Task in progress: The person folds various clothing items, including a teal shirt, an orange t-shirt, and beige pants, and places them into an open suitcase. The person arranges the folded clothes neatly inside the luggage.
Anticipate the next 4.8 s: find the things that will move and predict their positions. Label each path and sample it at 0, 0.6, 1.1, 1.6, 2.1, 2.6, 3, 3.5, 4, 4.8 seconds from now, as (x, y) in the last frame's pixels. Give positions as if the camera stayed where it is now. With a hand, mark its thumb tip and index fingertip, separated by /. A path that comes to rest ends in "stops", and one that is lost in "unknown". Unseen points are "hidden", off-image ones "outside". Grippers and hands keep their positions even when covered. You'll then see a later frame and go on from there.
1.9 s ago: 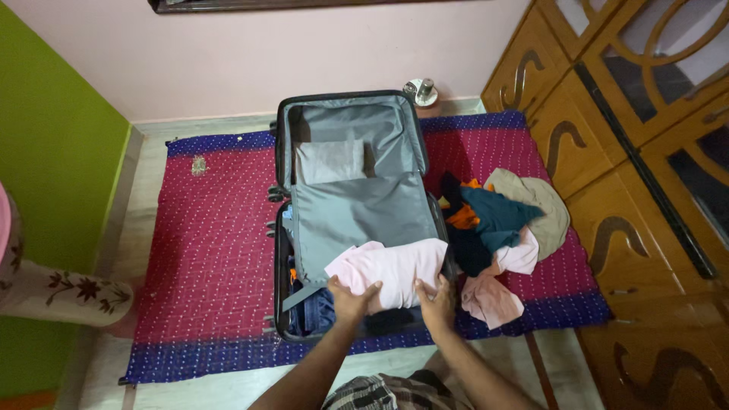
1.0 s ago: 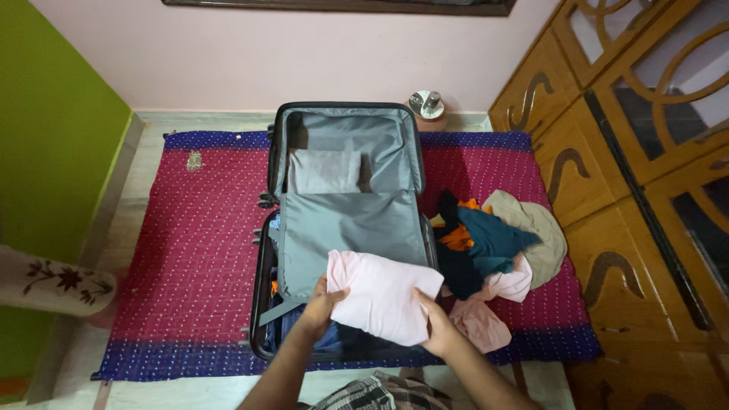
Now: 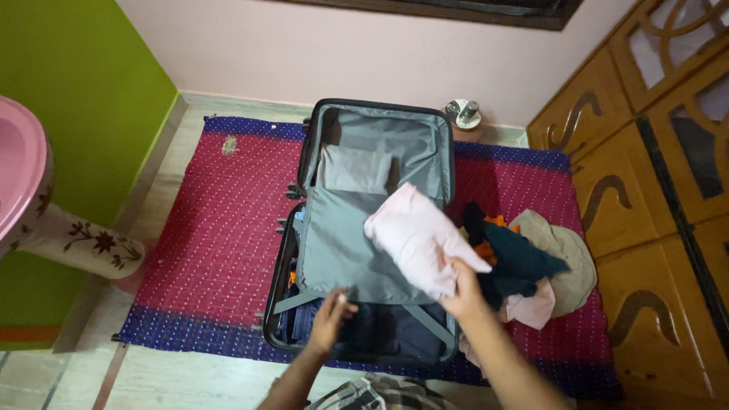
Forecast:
folded light pink garment: (421, 239) (412, 151) (405, 170) (413, 166) stops
left hand: (344, 296)/(348, 289) (356, 360)/(357, 328) (348, 352)/(361, 336) (353, 353)/(355, 331) (372, 327)/(362, 294) (404, 324)/(404, 305) (448, 343)/(458, 308) (455, 336)/(457, 312) (452, 341)/(451, 315) (498, 338)/(486, 288)
right hand: (447, 260)/(434, 245) (421, 159)/(416, 154) (412, 180)/(410, 183) (398, 193)/(393, 194) (403, 287)/(412, 262) (428, 316)/(425, 288) (461, 320)/(464, 299) (501, 298)/(502, 281) (506, 305)/(509, 299) (538, 271)/(544, 250)

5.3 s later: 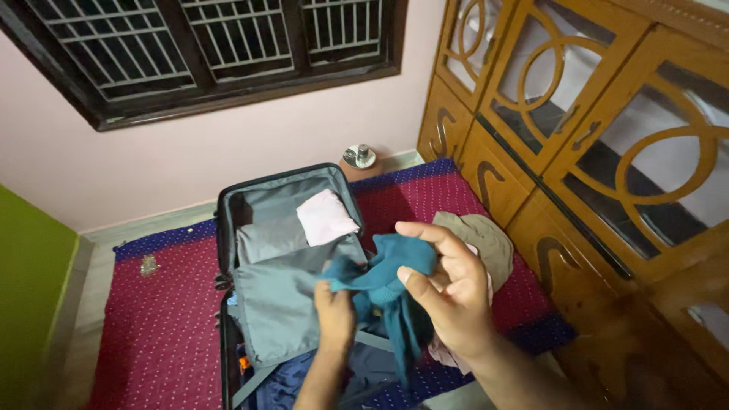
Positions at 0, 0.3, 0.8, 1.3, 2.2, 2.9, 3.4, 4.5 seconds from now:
teal shirt: (387, 290) (326, 297) (281, 304) (298, 317) (314, 327) (294, 277) (292, 294) (297, 341)
left hand: (348, 275)/(354, 263) (248, 270)/(254, 266) (164, 282)/(168, 285) (182, 290)/(189, 291) (204, 290)/(223, 296) (241, 307)/(229, 267) (205, 255)/(225, 252) (255, 278)/(241, 256)
right hand: (402, 275)/(402, 232) (378, 277)/(383, 230) (326, 291)/(367, 218) (353, 236)/(355, 234) (350, 274)/(340, 285) (253, 271)/(250, 243) (284, 300)/(281, 227) (296, 311)/(323, 321)

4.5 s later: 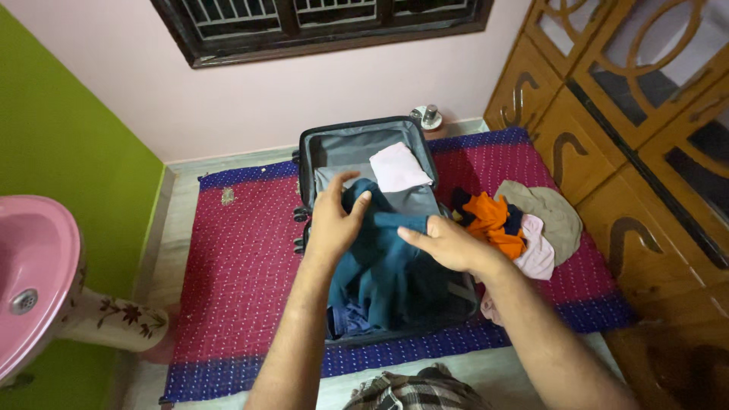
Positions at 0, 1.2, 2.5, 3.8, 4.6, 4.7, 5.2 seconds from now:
teal shirt: (382, 268) (440, 283) (443, 276) (442, 275) (447, 273) stops
left hand: (368, 198)/(354, 176) (422, 253)/(434, 259) (442, 254)/(437, 261) (437, 253)/(433, 259) (443, 254)/(437, 261) stops
right hand: (398, 235)/(417, 249) (434, 255)/(432, 244) (446, 243)/(445, 241) (446, 229)/(446, 228) (455, 222)/(454, 221) (456, 222)/(455, 220) (462, 211)/(461, 210)

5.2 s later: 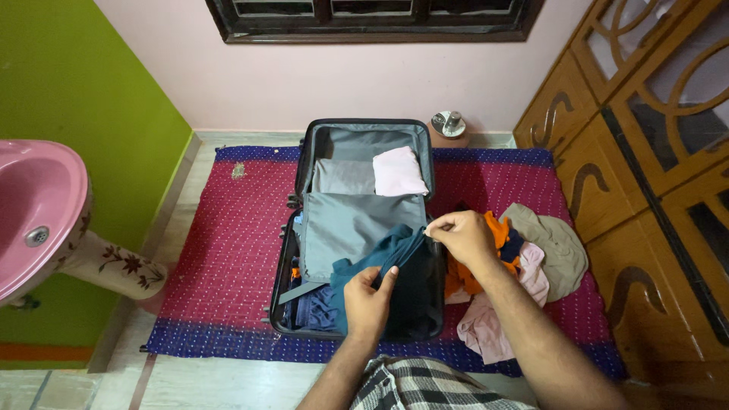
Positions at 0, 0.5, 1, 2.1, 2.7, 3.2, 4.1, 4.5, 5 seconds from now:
teal shirt: (401, 285) (406, 280) (406, 278) (390, 293) (381, 267) (397, 265) (389, 269) (385, 257) (390, 251)
left hand: (395, 269)/(391, 273) (396, 268)/(390, 272) (396, 269)/(388, 271) (394, 255)/(391, 246) (356, 244)/(357, 242) (391, 276)/(393, 253) (342, 225)/(352, 210) (330, 193)/(323, 202) (359, 266)/(332, 189)
right hand: (429, 228)/(429, 226) (442, 221)/(442, 220) (445, 218)/(447, 217) (410, 249)/(406, 242) (419, 238)/(411, 226) (404, 233)/(397, 216) (439, 204)/(433, 190) (446, 242)/(438, 210) (443, 204)/(441, 174)

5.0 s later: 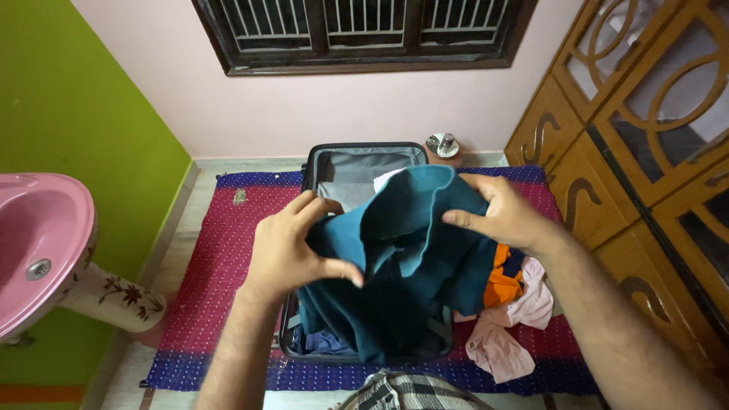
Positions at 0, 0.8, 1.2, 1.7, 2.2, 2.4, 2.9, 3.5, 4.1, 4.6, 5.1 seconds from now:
teal shirt: (395, 268) (390, 270) (392, 287) (387, 269) (383, 281) (382, 285) (389, 267) (380, 283) (388, 274) (389, 264) (401, 245)
left hand: (366, 284)/(337, 210) (315, 204)/(311, 231) (349, 292)/(335, 236) (328, 213)/(319, 238) (332, 224)/(334, 252) (337, 231)/(343, 253) (355, 200)/(343, 226) (381, 215)/(368, 214) (376, 224)/(376, 210) (372, 245)/(350, 212) (369, 256)/(366, 242)
right hand: (443, 219)/(439, 191) (447, 218)/(434, 215) (443, 263)/(434, 244) (433, 206)/(435, 207) (422, 251)/(410, 234) (426, 247)/(417, 239) (400, 191)/(405, 183) (384, 225)/(372, 192) (384, 221)/(381, 177) (381, 207)/(391, 192) (401, 182)/(409, 165)

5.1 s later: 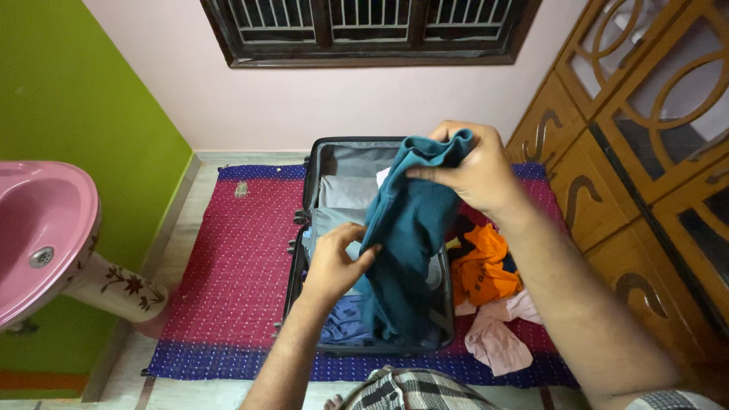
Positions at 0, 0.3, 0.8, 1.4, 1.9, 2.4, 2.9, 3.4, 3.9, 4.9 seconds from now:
teal shirt: (408, 237) (409, 222) (407, 216) (406, 214) (408, 220) (421, 211) (420, 220) (411, 294) (395, 262) (379, 185)
left hand: (374, 248)/(371, 234) (361, 238)/(357, 228) (368, 240)/(354, 229) (345, 221)/(342, 218) (359, 258)/(327, 256) (365, 264)/(367, 262) (340, 264)/(333, 254) (315, 297)/(318, 296) (304, 262)/(303, 264) (290, 212)/(292, 204)
right hand: (410, 174)/(418, 157) (430, 160)/(435, 145) (441, 137)/(452, 121) (455, 128)/(465, 111) (448, 135)/(458, 120) (460, 127)/(473, 112) (470, 135)/(482, 122) (476, 292)/(448, 258) (452, 216)/(447, 210) (484, 186)/(464, 177)

